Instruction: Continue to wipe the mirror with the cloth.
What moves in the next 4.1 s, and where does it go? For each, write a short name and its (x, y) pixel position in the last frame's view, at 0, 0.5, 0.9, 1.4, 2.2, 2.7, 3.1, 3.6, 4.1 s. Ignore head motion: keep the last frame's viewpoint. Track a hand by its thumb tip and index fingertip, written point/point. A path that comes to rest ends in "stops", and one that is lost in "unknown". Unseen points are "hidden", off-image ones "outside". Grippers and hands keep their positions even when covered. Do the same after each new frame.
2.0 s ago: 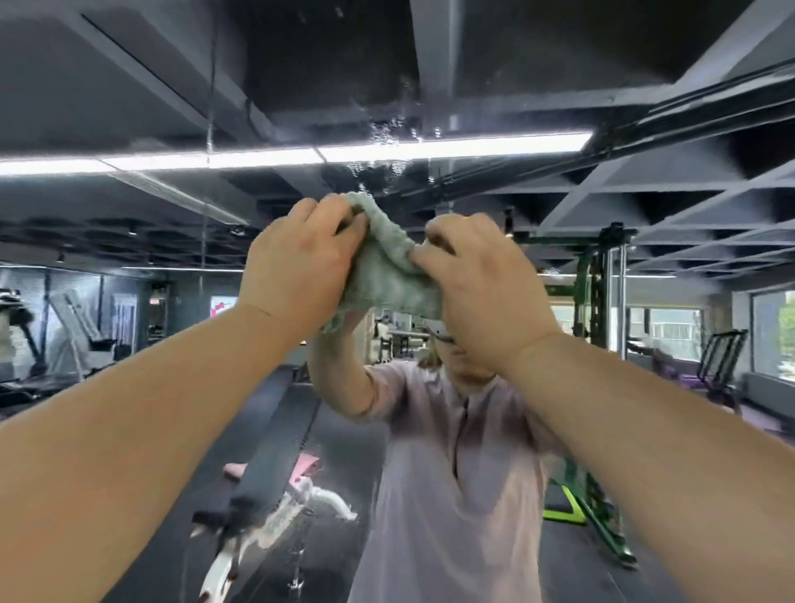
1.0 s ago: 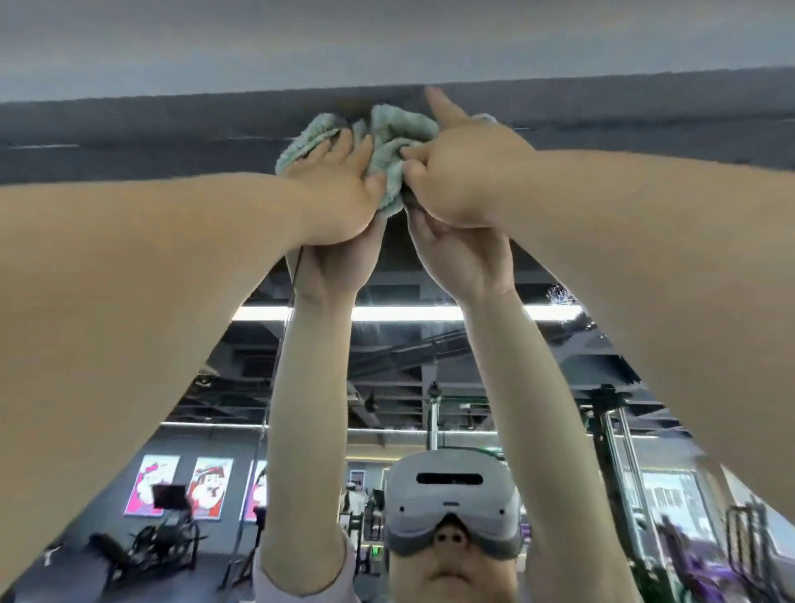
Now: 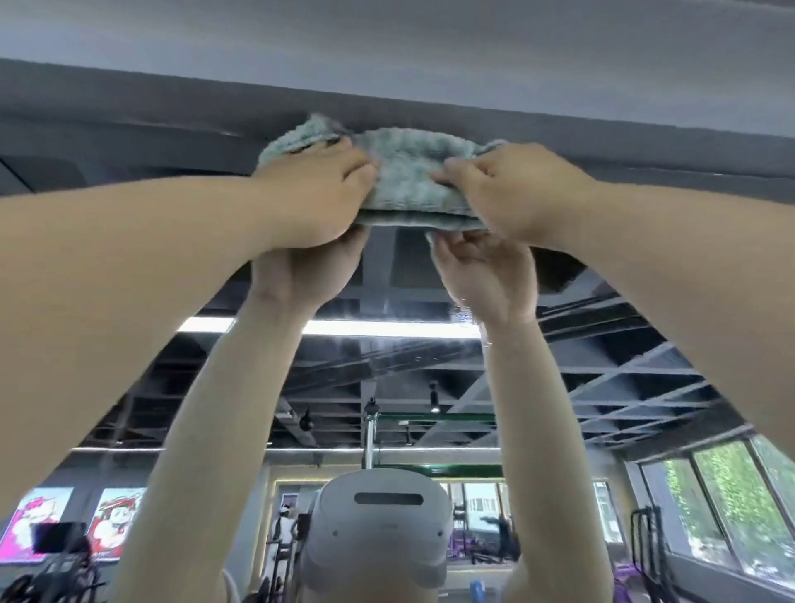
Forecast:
light green cloth: (400, 172) (547, 196) (473, 196) (420, 220) (370, 259) (359, 350) (344, 407) (379, 443) (385, 440)
left hand: (372, 153)/(376, 147) (504, 199)/(490, 192) (436, 227)/(446, 186) (378, 279)/(412, 233) (335, 271)/(337, 209) (303, 356)/(315, 288) (284, 421)/(307, 344) (294, 485)/(336, 395) (296, 462)/(330, 368)
right hand: (454, 160)/(450, 188) (591, 204)/(556, 179) (526, 201)/(495, 179) (472, 218)/(444, 199) (436, 269)/(406, 245) (430, 342)/(374, 299) (417, 418)/(364, 377) (494, 505)/(416, 448) (497, 485)/(437, 431)

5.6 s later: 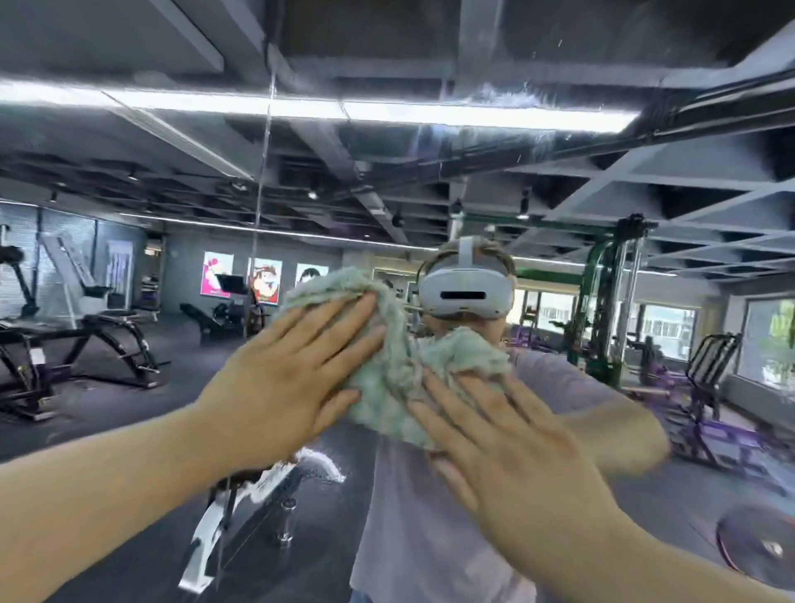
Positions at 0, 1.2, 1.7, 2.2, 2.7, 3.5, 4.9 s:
light green cloth: (397, 361) (397, 197) (415, 267) (412, 241) (398, 235) (414, 457) (404, 69)
left hand: (362, 379)/(380, 313) (339, 227)/(363, 161) (352, 295)/(370, 237) (338, 295)/(356, 223) (322, 296)/(347, 233) (358, 508)/(383, 451) (367, 149)/(368, 122)
right hand: (438, 443)/(421, 380) (457, 270)/(446, 208) (475, 301)/(456, 246) (475, 296)/(460, 232) (464, 304)/(469, 231) (469, 572)/(440, 495) (442, 53)/(487, 49)

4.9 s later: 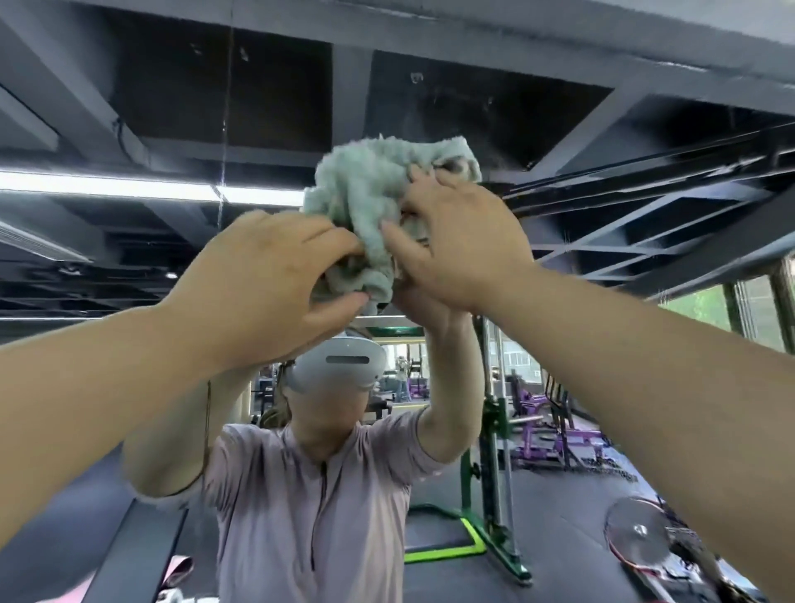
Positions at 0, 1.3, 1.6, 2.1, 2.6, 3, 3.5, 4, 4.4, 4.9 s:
light green cloth: (373, 205) (374, 224) (394, 250) (391, 352) (386, 313) (392, 445) (376, 447) (382, 566) (365, 500) (375, 502)
left hand: (358, 282)/(343, 251) (332, 263)/(353, 228) (349, 270)/(331, 245) (324, 399)/(356, 359) (325, 351)/(350, 291) (326, 522)/(363, 451) (313, 529)/(341, 453) outside (299, 557)/(316, 488) (317, 557)/(339, 491)
right hand: (404, 193)/(429, 186) (381, 247)/(362, 195) (452, 253)/(440, 216) (465, 413)/(447, 361) (439, 368)/(429, 308) (452, 569)/(447, 476) (432, 550)/(435, 463) outside/(448, 595) (425, 554)/(439, 504) (432, 550)/(449, 469)

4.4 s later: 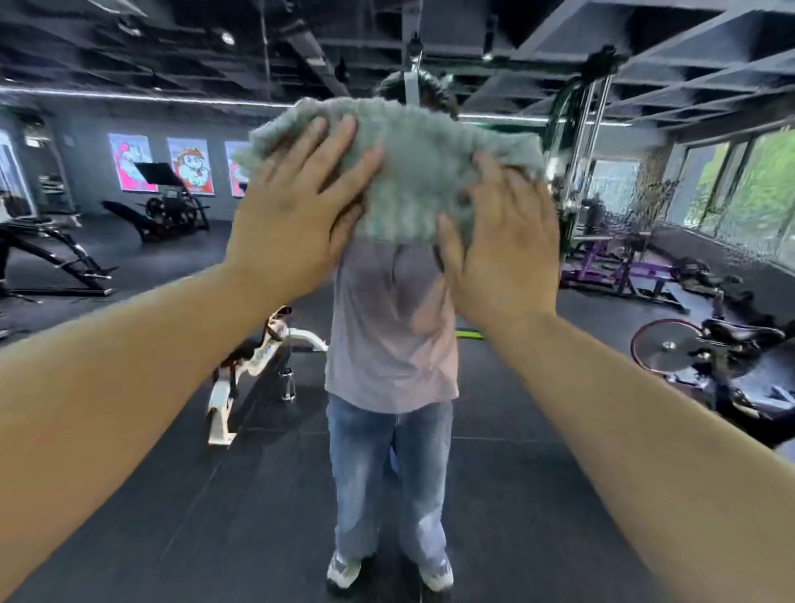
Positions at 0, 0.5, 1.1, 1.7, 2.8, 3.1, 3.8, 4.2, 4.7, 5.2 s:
light green cloth: (410, 168) (419, 172) (416, 234) (408, 356) (397, 455) (390, 419) (431, 460) (356, 512) (477, 536) (329, 533)
left hand: (353, 204)/(367, 152) (367, 205)/(387, 158) (364, 283)/(379, 231) (365, 379)/(379, 334) (381, 470)/(388, 423) (379, 447)/(377, 389) (397, 481)/(404, 441) (344, 532)/(340, 493) (441, 548)/(463, 516) (317, 551)/(309, 513)
right hand: (456, 214)/(477, 188) (463, 215)/(493, 155) (449, 292)/(472, 234) (425, 413)/(449, 355) (425, 487)/(429, 447) (397, 456)/(406, 415) (448, 478)/(455, 443) (391, 537)/(379, 503) (490, 569)/(503, 532) (367, 556)/(354, 523)

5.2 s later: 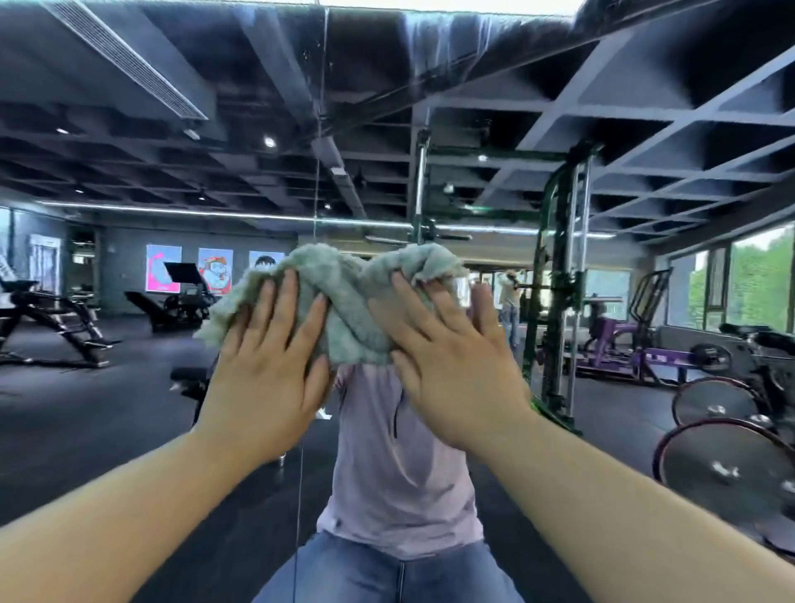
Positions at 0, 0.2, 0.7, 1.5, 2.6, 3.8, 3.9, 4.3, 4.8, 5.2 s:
light green cloth: (348, 301) (448, 233) (446, 261) (439, 322) (434, 388) (430, 534) (420, 474) (417, 536) outside outside
left hand: (327, 343)/(321, 285) (411, 286)/(418, 225) (401, 319)/(409, 256) (404, 372)/(416, 318) (405, 414)/(405, 354) (391, 564)/(408, 501) (392, 503)/(400, 437) (382, 572)/(390, 508) outside/(388, 592) outside
right hand: (405, 333)/(388, 280) (516, 274)/(515, 215) (488, 306)/(491, 245) (483, 392)/(478, 334) (474, 437)/(477, 379) (470, 553)/(467, 521) (471, 496)/(478, 492) (477, 547)/(468, 517) outside outside

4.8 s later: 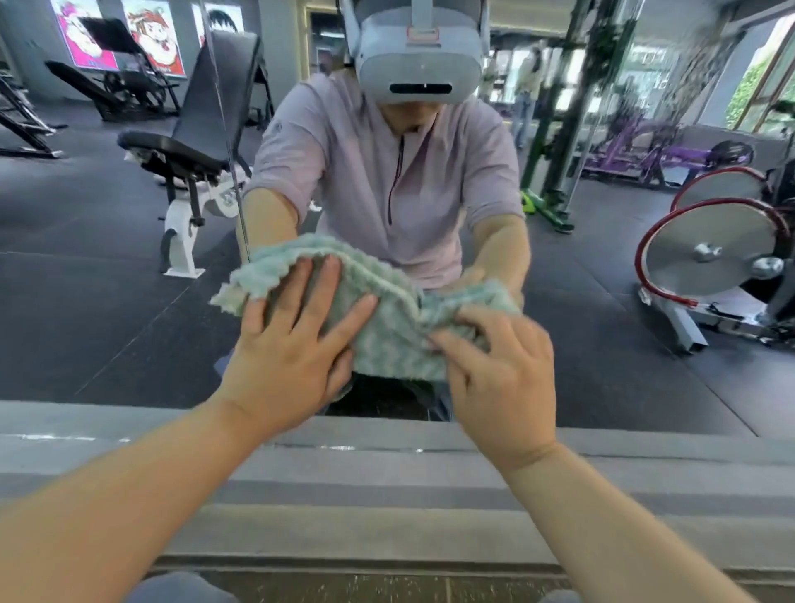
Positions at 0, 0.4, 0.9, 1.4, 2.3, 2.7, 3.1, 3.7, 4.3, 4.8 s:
light green cloth: (383, 317) (385, 362) (377, 410) (363, 428) (393, 426) (555, 425) (511, 423) (597, 428) (564, 315) (581, 267)
left hand: (350, 335)/(367, 279) (356, 383)/(376, 340) (331, 424)/(344, 398) (339, 433)/(334, 431) (381, 450)/(396, 445) (424, 436)/(449, 419) (471, 439)/(487, 442) (476, 428)/(491, 433) (489, 326)/(506, 339) (547, 345)/(570, 320)
right hand: (457, 323)/(438, 313) (449, 390)/(432, 382) (443, 432)/(431, 421) (426, 446)/(416, 439) (430, 444)/(423, 436) (590, 447)/(605, 430) (551, 444)/(573, 414) (523, 426)/(564, 420) (543, 350)/(538, 299) (567, 298)/(603, 219)

